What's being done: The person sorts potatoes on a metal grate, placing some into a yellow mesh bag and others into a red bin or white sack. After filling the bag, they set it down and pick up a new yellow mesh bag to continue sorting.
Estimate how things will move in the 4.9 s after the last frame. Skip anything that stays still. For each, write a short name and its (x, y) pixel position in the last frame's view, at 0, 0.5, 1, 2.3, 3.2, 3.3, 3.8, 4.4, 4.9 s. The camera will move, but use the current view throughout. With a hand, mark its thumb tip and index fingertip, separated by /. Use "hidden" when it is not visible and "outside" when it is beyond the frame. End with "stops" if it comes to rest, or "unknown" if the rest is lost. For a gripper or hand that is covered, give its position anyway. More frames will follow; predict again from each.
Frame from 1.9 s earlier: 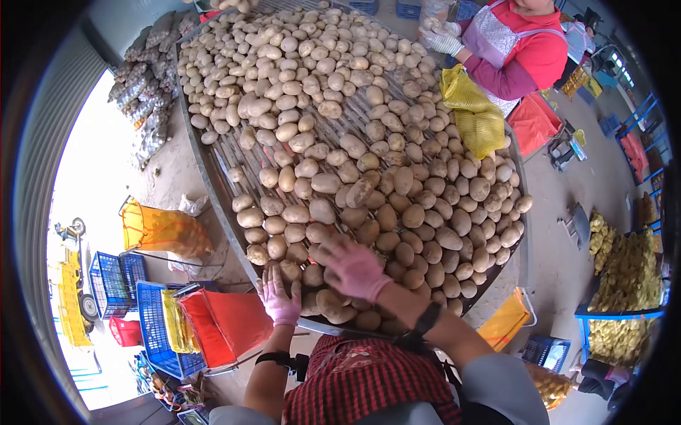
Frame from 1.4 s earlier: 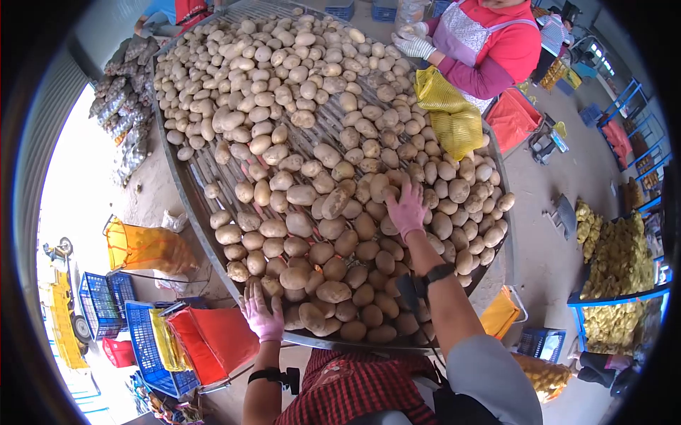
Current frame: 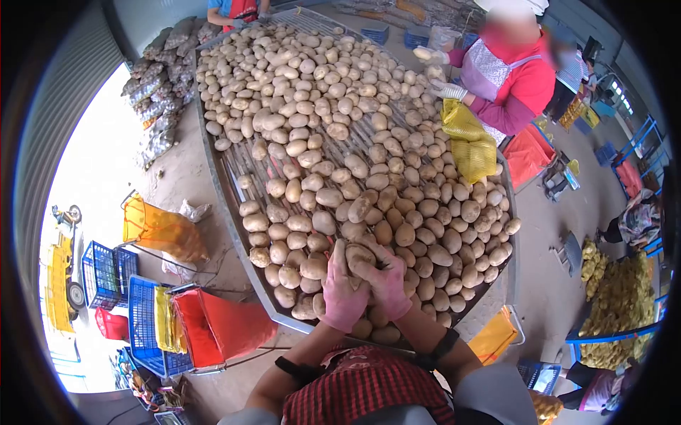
round yellowish potato: (361, 258) (337, 291) (306, 307) (211, 355) hidden hidden hidden hidden hidden
oblong brown potato: hidden hidden (348, 283) (362, 281) hidden hidden hidden hidden hidden
long brown potato: hidden hidden hidden hidden hidden hidden (477, 191) (430, 226) (405, 238)
left hand: (372, 277)/(344, 242) (347, 313)/(331, 265) (281, 312)/(303, 282) (201, 349)/(206, 345) (325, 258)/(309, 239) (322, 247)/(306, 229) (432, 184)/(432, 175) (418, 235)/(429, 216) (394, 223)/(404, 213)
right hand: (355, 263)/(357, 240) (337, 299)/(332, 269) (351, 282)/(355, 265) (407, 278)/(409, 278) (490, 244)/(498, 244) (468, 247)/(474, 239) (471, 192)/(487, 186) (436, 230)/(444, 211) (445, 194)/(446, 181)

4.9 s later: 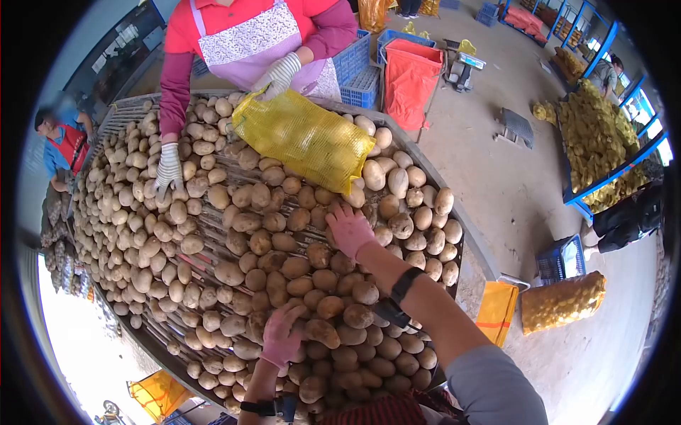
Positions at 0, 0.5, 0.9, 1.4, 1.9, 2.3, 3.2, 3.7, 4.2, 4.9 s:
handful of potatoes: hidden (312, 304) (314, 321) (325, 328) (335, 333) (317, 343) (314, 351) (333, 376) (321, 399) outside
left hand: (300, 326)/(301, 306) (305, 286)/(311, 277) (298, 301)/(315, 301) (334, 324)/(335, 309) (326, 329)/(335, 318) (295, 339)/(319, 322) (282, 345)/(308, 324) (322, 382)/(323, 352) (341, 392)/(332, 383) (333, 417)/(319, 413)
right hand: (336, 230)/(327, 214) (332, 284)/(316, 265) (414, 203)/(408, 187) (401, 216)/(405, 201) (388, 202)/(387, 181) (328, 242)/(329, 223) (439, 227)/(438, 214) (406, 318)/(413, 301) (456, 248)/(456, 236) (432, 330)/(424, 324)

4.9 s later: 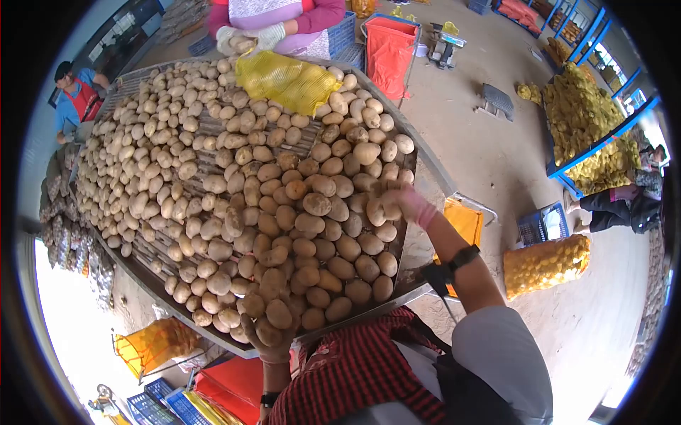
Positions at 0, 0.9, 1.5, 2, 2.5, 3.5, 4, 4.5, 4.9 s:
handful of potatoes: (268, 316) (260, 359) (253, 360) (244, 359) (215, 417) hidden hidden hidden hidden
yellow mesh bag: hidden (213, 410) (213, 410) (213, 410) (213, 410) (207, 407) outside (157, 351) (190, 331)
left hand: (286, 308)/(271, 295) (240, 368)/(253, 343) (259, 356)/(251, 341) (219, 360)/(241, 340) (214, 416)/(210, 398) (209, 412)/(209, 413) outside (148, 363)/(146, 357) (182, 322)/(187, 314)
right hand: (380, 211)/(374, 207) (353, 253)/(348, 245) (330, 259)/(322, 244) (307, 306)/(310, 303) (213, 414)/(197, 407) (259, 377)/(256, 370) (234, 377)/(231, 371) (246, 363)/(238, 353) (263, 330)/(246, 324)

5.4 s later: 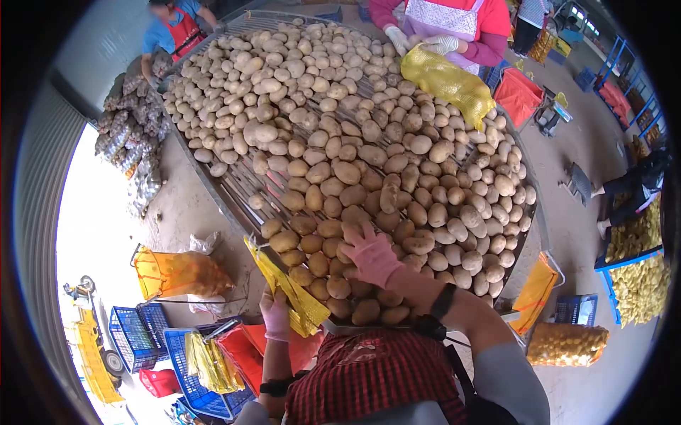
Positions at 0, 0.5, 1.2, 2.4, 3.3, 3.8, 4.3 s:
yellow mesh bag: (289, 292) (295, 264) (331, 260) (322, 271) (314, 253) (333, 256) (330, 252)
large oval potato: (354, 220) (372, 232) (445, 251) hidden hidden hidden hidden
left hand: (281, 284)/(282, 274) (306, 262)/(308, 251) (383, 247)/(384, 233) (311, 246)/(323, 245) (293, 219)/(308, 214) (310, 221)/(327, 225) (306, 214)/(327, 216)
right hand: (354, 260)/(346, 239) (363, 253)/(360, 233) (429, 281)/(410, 243) (361, 199)/(347, 182) (353, 221)/(350, 220) (364, 158)/(375, 143) (368, 169)/(379, 148)

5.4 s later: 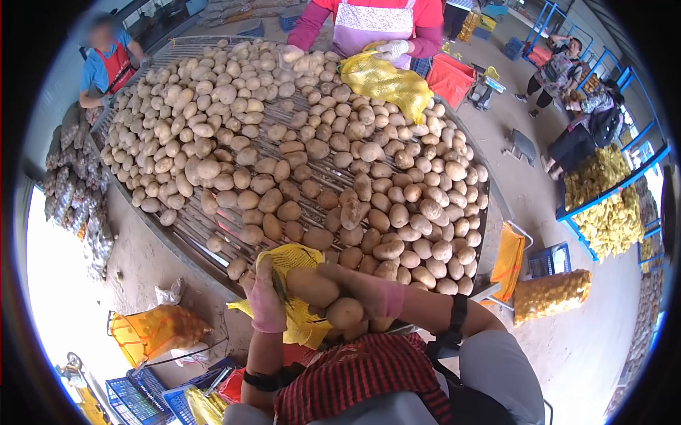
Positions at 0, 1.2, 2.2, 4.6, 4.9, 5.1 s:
yellow mesh bag: (292, 297) (321, 265) (342, 281) hidden hidden (352, 256)
left hand: (265, 257)/(277, 249) (287, 253)/(300, 248) (305, 268)/(320, 255) unknown
right hand: (323, 263)/(305, 279) (366, 159)/(364, 138) (429, 226)/(425, 213) unknown

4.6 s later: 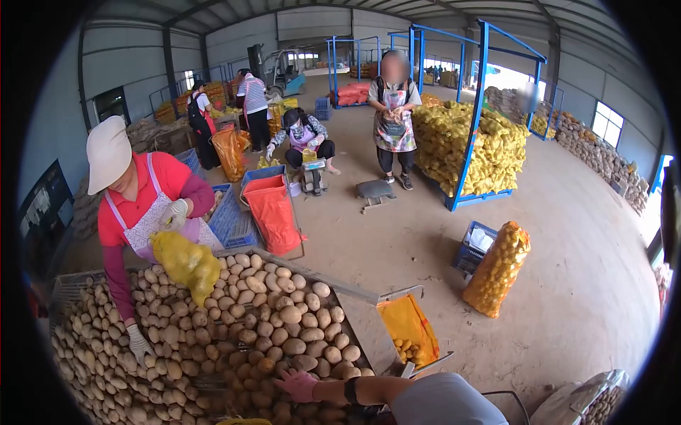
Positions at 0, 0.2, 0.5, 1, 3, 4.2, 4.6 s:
yellow mesh bag: hidden hidden outside outside (240, 423) outside outside
pair of oblong potatoes: hidden hidden hidden hidden (263, 308) (227, 419) hidden

